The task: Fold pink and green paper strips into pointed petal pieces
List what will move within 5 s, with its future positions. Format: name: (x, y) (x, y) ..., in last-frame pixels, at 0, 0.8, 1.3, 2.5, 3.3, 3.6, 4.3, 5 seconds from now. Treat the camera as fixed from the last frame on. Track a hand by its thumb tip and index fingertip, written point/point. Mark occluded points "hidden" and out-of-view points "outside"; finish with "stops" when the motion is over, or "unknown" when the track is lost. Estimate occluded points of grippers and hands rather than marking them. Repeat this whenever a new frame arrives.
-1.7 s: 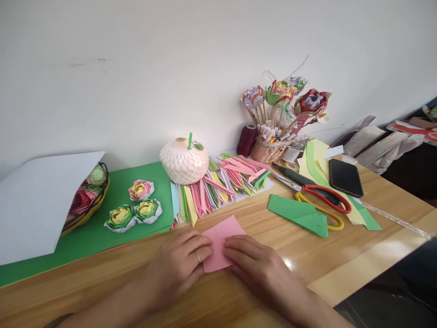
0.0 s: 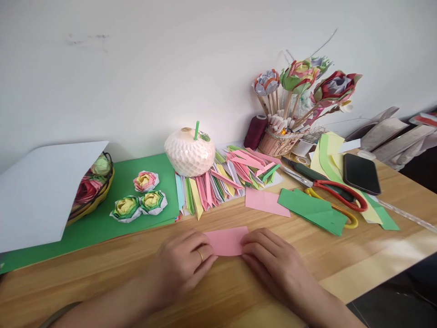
left hand: (215, 252)/(216, 256) (211, 235)/(209, 246) (208, 240)/(205, 248) (217, 248)/(221, 238) (223, 248)/(222, 240) (228, 253)/(234, 246) (189, 265)/(196, 258) (193, 260)/(195, 261)
right hand: (248, 251)/(242, 256) (245, 232)/(244, 229) (244, 233)/(248, 238) (254, 230)/(249, 227) (240, 304)/(238, 246) (237, 292)/(239, 246) (249, 266)/(247, 233) (249, 260)/(241, 241)

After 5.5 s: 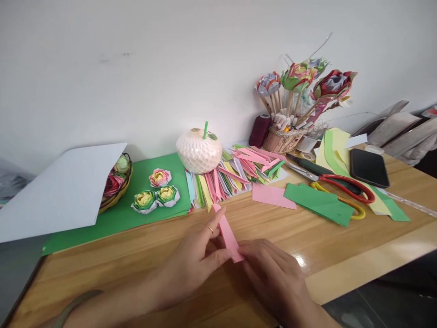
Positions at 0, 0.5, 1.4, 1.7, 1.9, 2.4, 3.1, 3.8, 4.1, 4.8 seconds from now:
pink paper strip: (228, 234) (226, 230) (232, 239) (247, 226) (246, 227) (241, 224) (239, 221) (239, 230) (236, 234) (247, 250)
left hand: (228, 246)/(225, 203) (227, 240)/(206, 191) (230, 244)/(226, 205) (231, 251)/(242, 246) (229, 258)/(235, 251) (229, 248)/(231, 247) (227, 247)/(232, 246) (224, 233)/(228, 230) (226, 235)/(227, 233) (226, 236)/(231, 230)
right hand: (249, 256)/(239, 256) (241, 255)/(231, 260) (257, 259)/(238, 257) (248, 243)/(246, 246) (247, 238)/(249, 246) (243, 242)/(244, 251) (244, 231)/(246, 244) (247, 249)/(235, 242) (235, 263)/(229, 249) (241, 223)/(235, 228)

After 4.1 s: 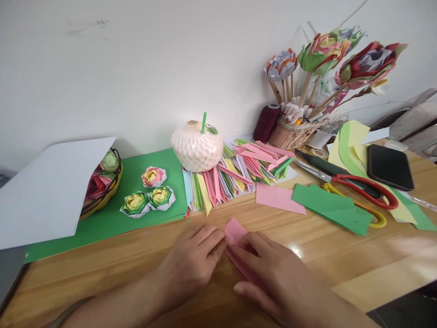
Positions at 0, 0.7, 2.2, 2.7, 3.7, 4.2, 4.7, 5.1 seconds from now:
pink paper strip: (237, 244) (249, 263) (251, 263) (245, 262) (238, 225) stops
left hand: (226, 247)/(227, 241) (226, 246)/(232, 239) (219, 248)/(230, 239) (216, 245)/(232, 232) (226, 249)/(229, 246) (223, 251)/(232, 245) (228, 253)/(230, 249) (228, 249)/(228, 250)
right hand: (236, 278)/(228, 261) (243, 231)/(236, 235) (261, 243)/(248, 239) (270, 264)/(262, 271) (246, 238)/(248, 248) (247, 235)/(249, 245) (247, 237)/(248, 245) (253, 246)/(239, 248)

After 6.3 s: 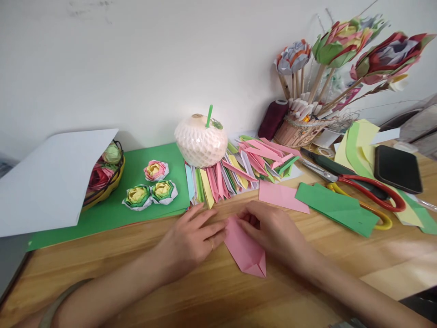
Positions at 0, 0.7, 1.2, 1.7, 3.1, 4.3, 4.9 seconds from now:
pink paper strip: (246, 247) (244, 251) (244, 250) (246, 247) (234, 226) (234, 221) (234, 222)
left hand: (214, 236)/(229, 232) (218, 237)/(232, 230) (219, 236)/(230, 230) (216, 235)/(228, 233) (222, 234)/(223, 240) (221, 227)/(222, 235) (220, 230)/(219, 236)
right hand: (243, 217)/(243, 224) (242, 233)/(238, 232) (245, 231)/(236, 230) (258, 234)/(246, 235) (253, 229)/(250, 234) (250, 222)/(251, 229) (250, 218)/(251, 227)

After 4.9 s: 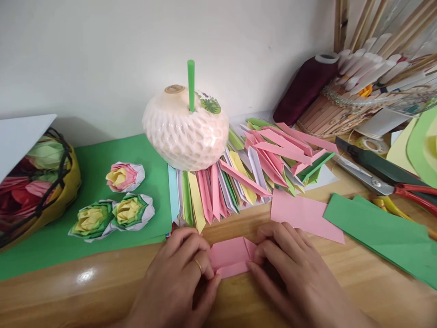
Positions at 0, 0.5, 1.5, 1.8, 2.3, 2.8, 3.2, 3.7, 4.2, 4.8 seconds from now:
pink paper strip: (231, 257) (233, 258) (231, 268) (231, 264) (232, 267) (248, 287) (257, 273) (253, 273) (253, 296) (255, 297)
left hand: (212, 266)/(209, 279) (210, 262)/(214, 275) (212, 291)/(211, 286) (205, 287)/(207, 285) (195, 288)/(209, 267) (243, 262)/(236, 238) (255, 254)/(247, 238) (233, 250)/(250, 257) (234, 302)/(232, 283) (239, 313)/(234, 306)
right hand: (255, 255)/(256, 267) (261, 252)/(255, 260) (275, 302)/(243, 280) (276, 289)/(246, 277) (291, 322)/(250, 296) outside (294, 305)/(262, 274) (286, 292)/(264, 268) (287, 305)/(271, 288) (285, 300)/(279, 300)

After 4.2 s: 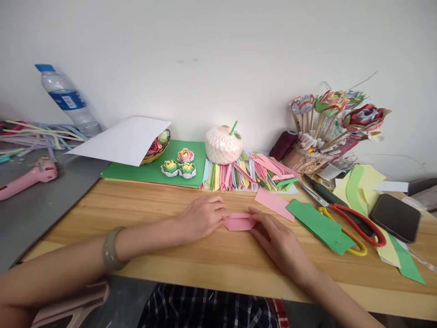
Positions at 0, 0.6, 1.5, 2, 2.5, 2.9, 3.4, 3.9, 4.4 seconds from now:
left hand: (229, 218)/(228, 217) (230, 224)/(227, 224) (225, 216)/(227, 221) (227, 216)/(231, 217) (227, 222)/(238, 220) (225, 224)/(236, 220) (225, 225)/(235, 220) (225, 224)/(238, 224) (223, 226)/(237, 223)
right hand: (254, 228)/(248, 220) (254, 222)/(251, 227) (251, 217)/(253, 226) (254, 217)/(250, 217) (244, 247)/(237, 217) (241, 247)/(237, 215) (250, 244)/(250, 216) (256, 217)/(253, 222) (255, 214)/(252, 221)

